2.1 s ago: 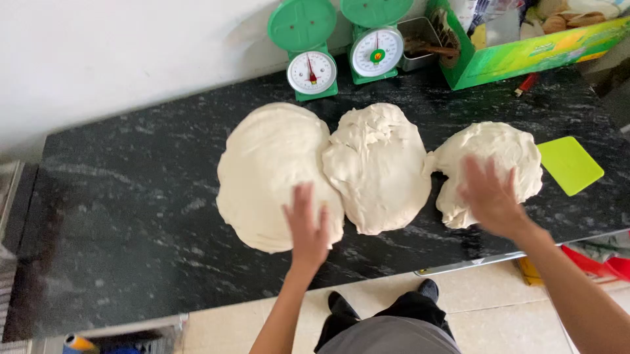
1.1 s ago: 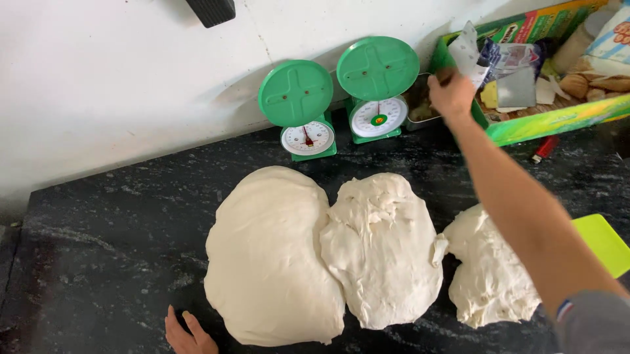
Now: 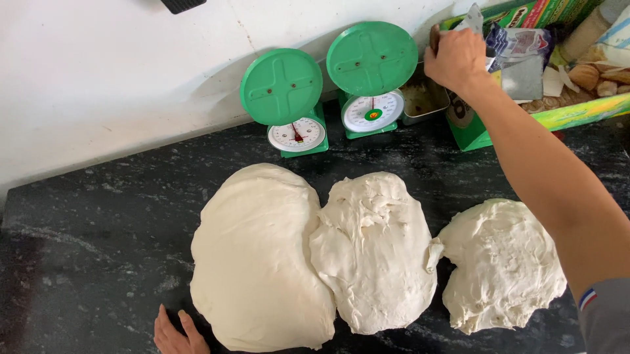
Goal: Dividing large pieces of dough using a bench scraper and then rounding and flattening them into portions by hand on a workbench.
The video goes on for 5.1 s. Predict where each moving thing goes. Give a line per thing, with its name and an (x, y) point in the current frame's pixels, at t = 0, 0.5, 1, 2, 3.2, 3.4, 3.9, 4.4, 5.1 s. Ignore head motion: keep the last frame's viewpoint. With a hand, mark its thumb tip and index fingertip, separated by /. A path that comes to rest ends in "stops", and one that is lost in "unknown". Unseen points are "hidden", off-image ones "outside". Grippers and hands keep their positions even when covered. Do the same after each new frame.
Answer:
wooden pastry brush: (434, 41) (448, 49) (366, 169) outside (334, 348) (339, 333) (369, 251) (311, 345) (412, 261)
left hand: (181, 312)/(162, 309) (180, 313)/(160, 308) (177, 311)/(160, 301) (172, 321)/(154, 306) (308, 351)/(320, 311) (291, 282)/(309, 253) (236, 243)/(219, 216) (292, 318)/(279, 280) (384, 200)/(389, 179)
right hand: (427, 48)/(443, 52) (437, 56)/(451, 63) (401, 143)/(392, 148) outside (380, 326)/(375, 316) (387, 305)/(384, 295) (390, 212)/(405, 211) (344, 331)/(338, 323) (423, 256)/(423, 254)

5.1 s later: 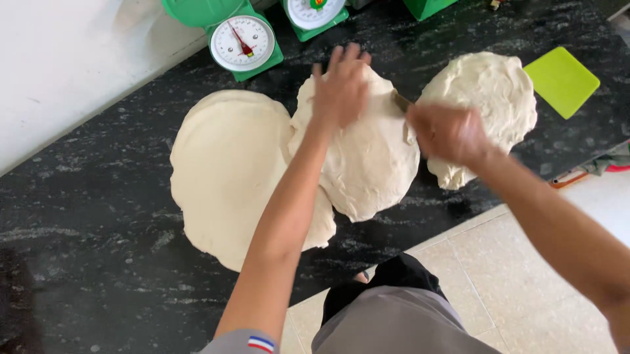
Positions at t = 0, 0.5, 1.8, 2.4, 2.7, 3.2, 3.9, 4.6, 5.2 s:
wooden pastry brush: (408, 106) (377, 221) outside (493, 57) (529, 29) (544, 112) outside outside outside
left hand: (365, 85)/(364, 64) (350, 226)/(350, 198) (391, 127)/(389, 99) (395, 137)/(377, 107) (397, 143)/(377, 113) (463, 122)/(437, 89) (519, 159)/(528, 122) (539, 88)/(512, 52) (369, 113)/(342, 81)
right hand: (416, 119)/(415, 119) (393, 225)/(389, 219) outside (513, 12)/(504, 29) (524, 26)/(522, 28) (553, 98)/(547, 102) outside (536, 54)/(554, 16) (551, 86)/(555, 81)

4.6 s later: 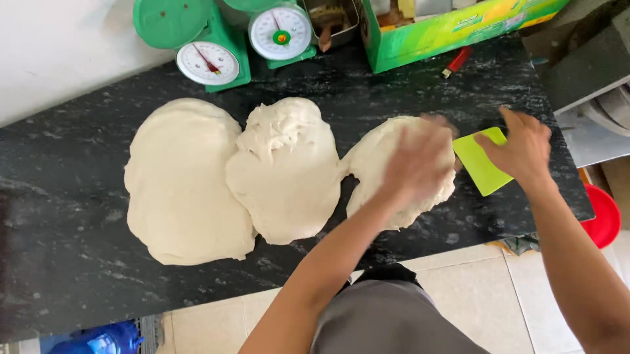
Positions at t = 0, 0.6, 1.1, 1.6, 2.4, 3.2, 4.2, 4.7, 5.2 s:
lime green dough scraper: (483, 160) (509, 167) (423, 152) (309, 131) (119, 173) (129, 161) (162, 159) (191, 161) (198, 178)
large smooth dough mass: (187, 183) (187, 183) (187, 183) (187, 183) (187, 183) (187, 183) (160, 162) (165, 143) (172, 158)
left hand: (455, 171)/(444, 131) (303, 152)/(287, 119) (318, 224)/(312, 189) (166, 176)/(145, 154) (145, 184)/(150, 177) (128, 194)/(125, 185) (149, 197)/(154, 182) (166, 188)/(181, 173) (157, 193)/(163, 172)
right hand: (472, 138)/(495, 108) (498, 167)/(507, 163) unknown

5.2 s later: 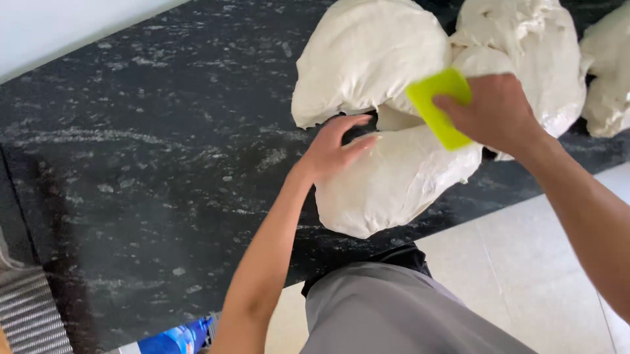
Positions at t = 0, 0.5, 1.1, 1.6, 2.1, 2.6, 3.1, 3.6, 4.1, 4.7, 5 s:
lime green dough scraper: (443, 106) (425, 112) (454, 155) (390, 135) (424, 185) (359, 124) (348, 167) (487, 83) (556, 45) stops
round dough portion: (394, 182) (391, 177) (370, 173) (357, 189) (353, 185) (296, 186) (305, 189) (314, 201) (312, 193) (303, 196) (303, 192)
left hand: (370, 137)/(359, 111) (404, 153)/(400, 121) (393, 146)/(385, 114) (350, 163)/(341, 163) (388, 161)/(372, 135) (247, 165)/(237, 156) (273, 171)/(289, 169) (288, 189)/(254, 185) (255, 189)/(259, 177) (249, 196)/(255, 190) (247, 192)/(258, 181)
right hand: (437, 102)/(459, 103) (418, 118)/(432, 117) (449, 144)/(470, 161) (384, 140)/(395, 143) (421, 175)/(431, 175) (358, 110)/(366, 124) (340, 160)/(342, 157) (486, 67)/(499, 72) outside outside outside

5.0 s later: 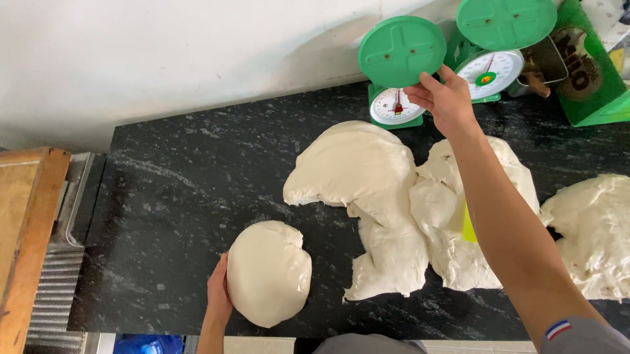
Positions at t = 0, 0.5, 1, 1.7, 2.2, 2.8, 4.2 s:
round dough portion: (269, 272) (287, 268) (286, 280) (289, 277) (290, 273) (410, 27) (428, 43)
green kitchen scale: (400, 76) (410, 103) stops
left hand: (220, 257)/(237, 251) (273, 229)/(279, 220) (236, 242)/(244, 227) (233, 270)/(232, 251) (249, 267)/(252, 242) outside (369, 32)/(344, 30)
right hand: (425, 75)/(422, 65) (299, 240)/(301, 219) (294, 249)/(307, 223) (312, 245)/(335, 216) (295, 255)/(309, 223) outside (488, 33)/(510, 10)

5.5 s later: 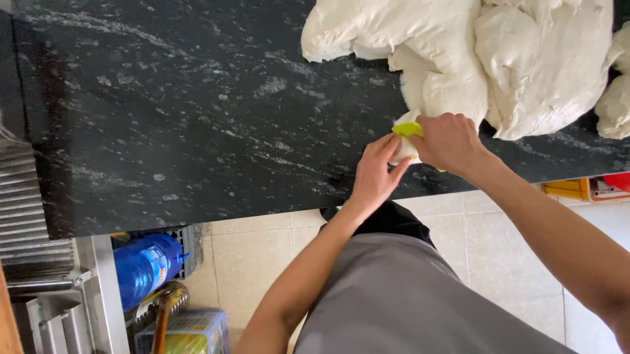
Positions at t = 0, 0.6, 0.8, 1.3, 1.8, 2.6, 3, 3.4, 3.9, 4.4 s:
lime green dough scraper: (411, 133) (490, 82) (537, 56) (537, 45) (528, 48) (404, 102) (497, 61) (587, 48) stops
small dough piece: (404, 149) (448, 42) outside hidden hidden (385, 102) (326, 82) (298, 82) hidden hidden
left hand: (409, 160)/(399, 137) (430, 71)/(430, 36) outside unknown
right hand: (412, 138)/(425, 130) (494, 64)/(497, 69) (562, 25)/(554, 34) (571, 3)/(557, 18) (562, 10)/(559, 5) (403, 99)/(419, 96) (493, 44)/(507, 56) outside outside outside

